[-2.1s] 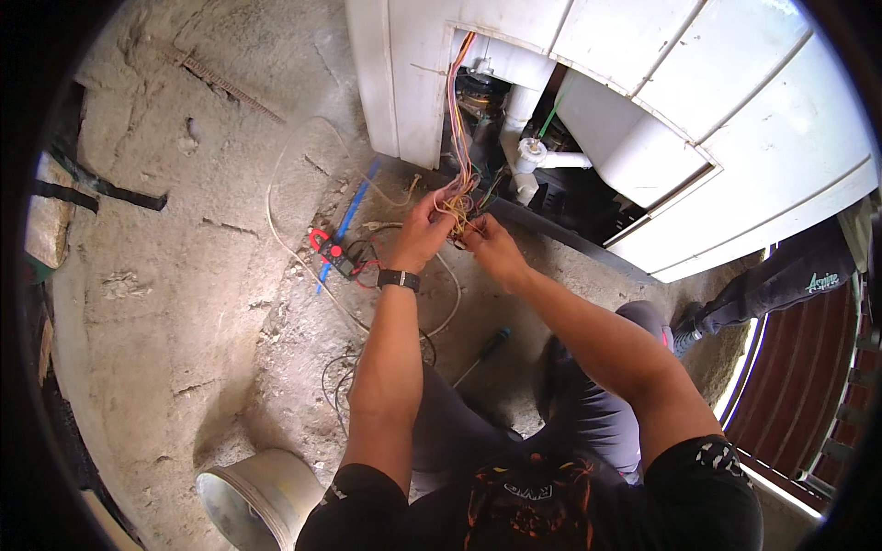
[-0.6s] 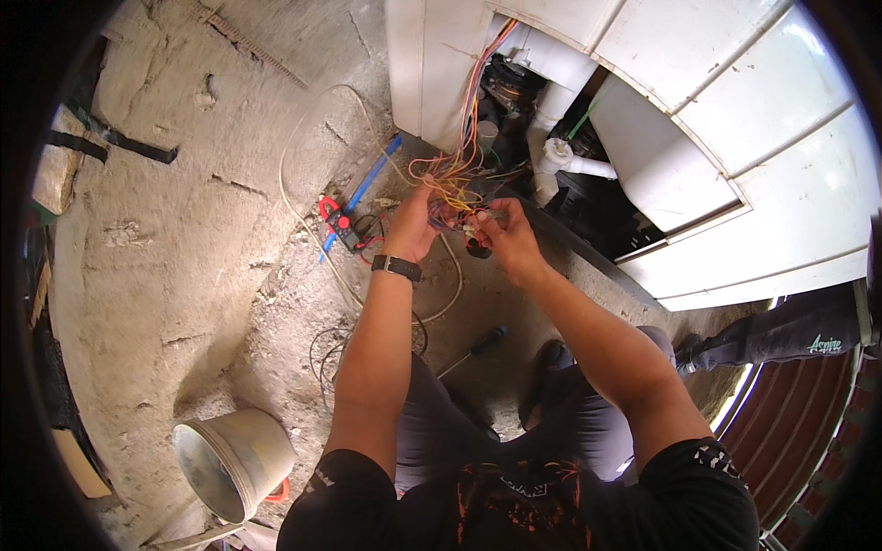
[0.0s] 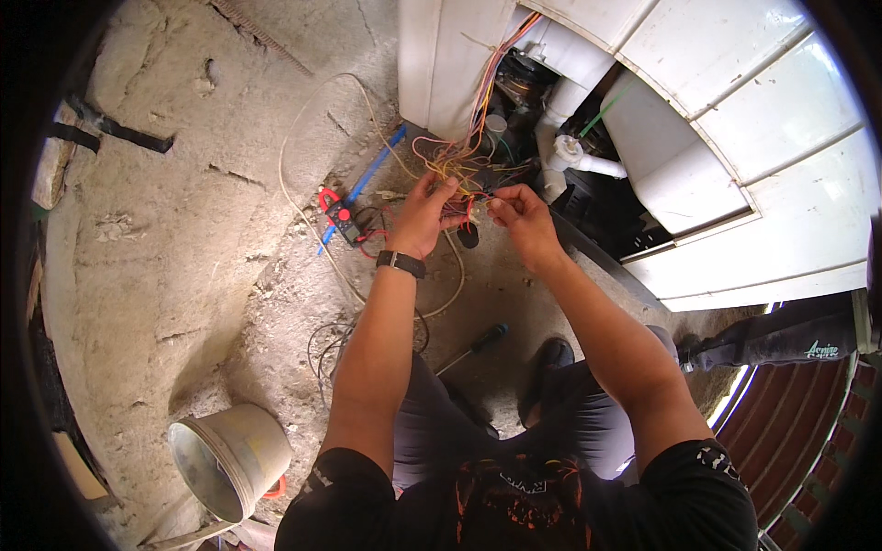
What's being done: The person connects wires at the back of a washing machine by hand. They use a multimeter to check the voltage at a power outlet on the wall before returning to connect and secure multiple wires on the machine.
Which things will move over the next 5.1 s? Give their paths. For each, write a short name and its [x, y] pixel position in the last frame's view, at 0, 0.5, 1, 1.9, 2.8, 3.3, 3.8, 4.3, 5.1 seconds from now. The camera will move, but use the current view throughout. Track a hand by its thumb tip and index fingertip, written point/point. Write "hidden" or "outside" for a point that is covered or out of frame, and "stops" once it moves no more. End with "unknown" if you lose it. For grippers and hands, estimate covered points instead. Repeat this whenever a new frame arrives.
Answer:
bundle of multicolored wires with black capacitor: [459, 179] [462, 184] [469, 183] [473, 186] [480, 179] [468, 180] [442, 163] [439, 189] [446, 198]
left hand: [453, 181]/[454, 173] [448, 182]/[460, 177] [453, 179]/[466, 176] [459, 191]/[474, 182] [457, 172]/[447, 145] [443, 161]/[442, 159] [370, 140]/[372, 131] [378, 152]/[394, 162] [421, 170]/[428, 175]
right hand: [494, 202]/[497, 198] [500, 208]/[506, 208] [509, 206]/[514, 204] [520, 196]/[515, 188] [512, 194]/[513, 197] [521, 189]/[519, 188] [520, 204]/[526, 199] [481, 238]/[496, 231] [491, 214]/[496, 202]

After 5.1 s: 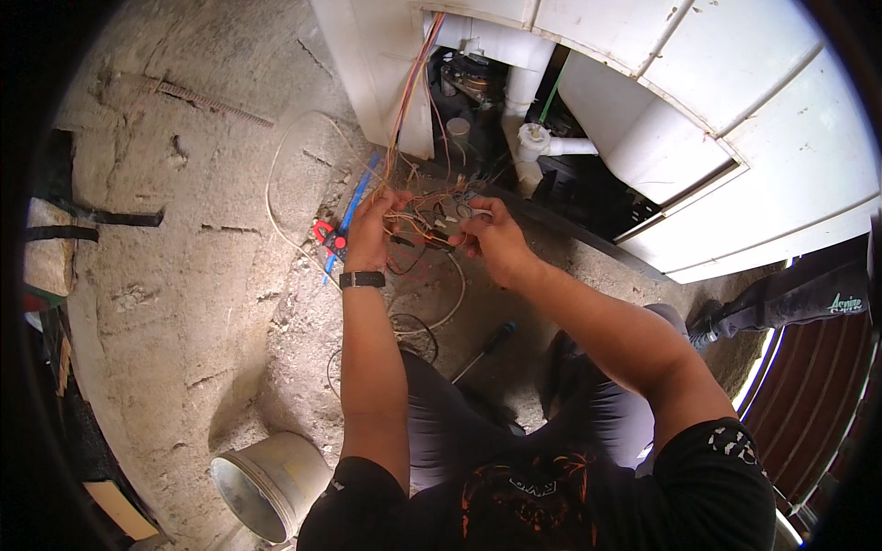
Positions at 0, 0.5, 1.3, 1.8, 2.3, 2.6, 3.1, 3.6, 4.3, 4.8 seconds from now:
bundle of multicolored wires with black capacitor: [420, 214] [427, 228] [441, 220] [442, 207] [441, 207] [433, 197] [426, 202] [436, 200] [425, 202] [424, 202]
left hand: [391, 192]/[400, 194] [398, 198]/[412, 215] [411, 198]/[441, 210] [434, 223]/[428, 191] [415, 199]/[427, 200] [396, 192]/[413, 197] [378, 189]/[411, 194] [395, 190]/[437, 198] [383, 187]/[392, 186] [400, 216]/[410, 224]
right hand: [465, 221]/[472, 206] [493, 180]/[483, 205] [503, 172]/[505, 178] [525, 155]/[519, 139] [515, 225]/[509, 217] [538, 223]/[535, 219] [558, 192]/[559, 192] [465, 215]/[473, 202] [485, 213]/[485, 224] [470, 246]/[464, 260]

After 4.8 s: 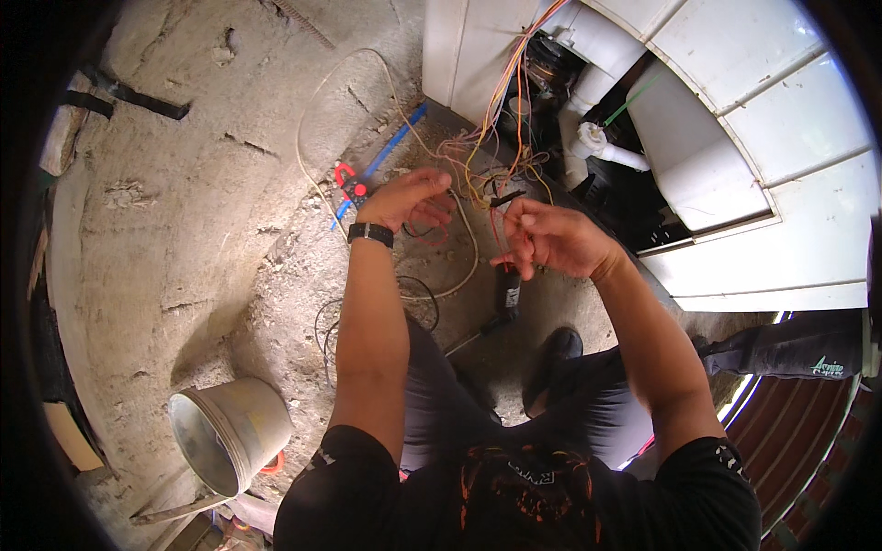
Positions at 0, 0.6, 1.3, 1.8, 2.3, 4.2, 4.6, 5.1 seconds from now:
bundle of multicolored wires with black capacitor: [480, 165] [471, 157] [462, 160] [464, 155] [465, 165] [493, 151] [489, 157] [483, 158]
left hand: [446, 174]/[449, 185] [438, 161]/[447, 172] [437, 191]/[449, 183] [427, 175]/[436, 174] [426, 196]/[431, 195] [475, 204]/[493, 171] [462, 175]/[487, 194] [480, 184]/[491, 189]
right hand: [527, 218]/[514, 231] [500, 218]/[500, 229] [522, 218]/[519, 201] [511, 233]/[510, 212] [489, 228]/[472, 233] [519, 179]/[518, 162] [494, 204]/[494, 182] [473, 266]/[467, 246]

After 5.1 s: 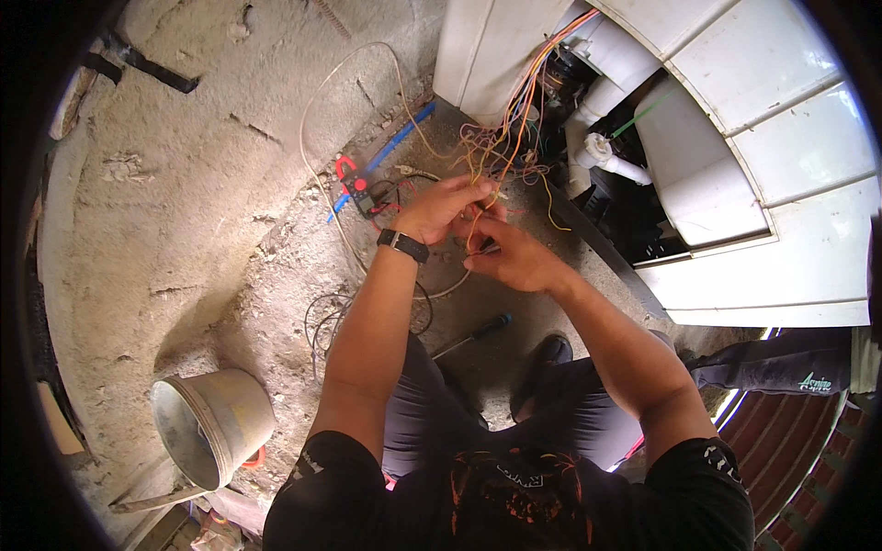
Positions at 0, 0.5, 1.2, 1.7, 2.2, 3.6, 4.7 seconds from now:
bundle of multicolored wires with black capacitor: [492, 160] [486, 162] [462, 138] [451, 142] [453, 141] [459, 138] [462, 143]
left hand: [487, 186]/[497, 192] [462, 200]/[479, 210] [387, 148]/[397, 159] [383, 152]/[403, 162] [384, 146]/[406, 162] [404, 154]/[408, 161] [406, 163]/[419, 158]
right hand: [475, 267]/[469, 247] [517, 196]/[514, 173] [586, 136]/[581, 137] [512, 181]/[516, 174] [507, 204]/[515, 178] [538, 196]/[560, 159] [550, 211]/[565, 181]

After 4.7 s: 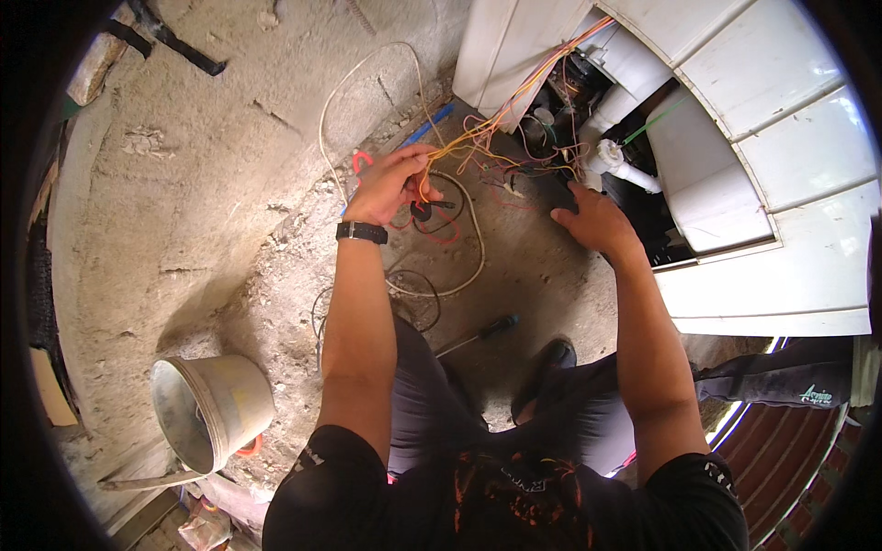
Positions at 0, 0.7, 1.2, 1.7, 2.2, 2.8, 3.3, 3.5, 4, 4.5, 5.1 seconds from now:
bundle of multicolored wires with black capacitor: [478, 142] [482, 153] [488, 152] [487, 153] [486, 141] [488, 142] [533, 143] [524, 141] [517, 146] [509, 145] [515, 141]
left hand: [424, 158]/[435, 154] [435, 167]/[457, 164] [433, 152]/[459, 165] [437, 161]/[451, 161] [474, 176]/[443, 162] [447, 166]/[436, 152] [528, 182]/[516, 134] [562, 217]/[582, 188] [493, 155]/[488, 162] [479, 143]/[485, 153] [474, 161]/[481, 160]
right hand: [560, 212]/[577, 184] [463, 232]/[464, 223] [474, 252]/[467, 238] [483, 253]/[480, 233] [513, 207]/[518, 210] [504, 225]/[501, 233] [538, 255]/[542, 257] [535, 255]/[542, 255] [526, 246]/[531, 249] [519, 225]/[519, 231] [533, 190]/[532, 183]

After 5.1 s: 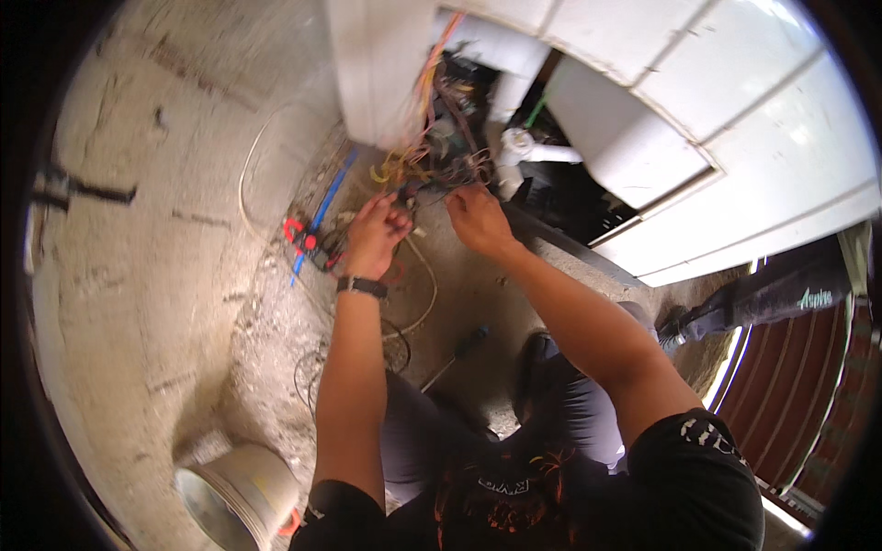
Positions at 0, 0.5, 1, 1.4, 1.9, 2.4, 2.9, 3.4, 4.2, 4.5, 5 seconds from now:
bundle of multicolored wires with black capacitor: [420, 165] [408, 162] [420, 154] [424, 159] [430, 166] [441, 168] [440, 174] [443, 191] [438, 171] [449, 173] [456, 164]
left hand: [387, 200]/[395, 196] [369, 203]/[378, 199] [389, 211]/[396, 215] [394, 223]/[405, 227] [376, 210]/[388, 210] [456, 225]/[455, 199] [447, 224]/[444, 219] [464, 243]/[458, 228] [455, 208]/[443, 196] [456, 220]/[446, 212] [431, 180]/[424, 166]
right hand: [453, 207]/[451, 200] [439, 200]/[446, 172] [462, 189]/[460, 186] [483, 165]/[479, 152] [474, 171]/[481, 165] [478, 190]/[482, 186] [488, 181]/[479, 178] [467, 175]/[465, 181] [488, 180]/[489, 177] [517, 160]/[517, 166] [501, 172]/[500, 175]

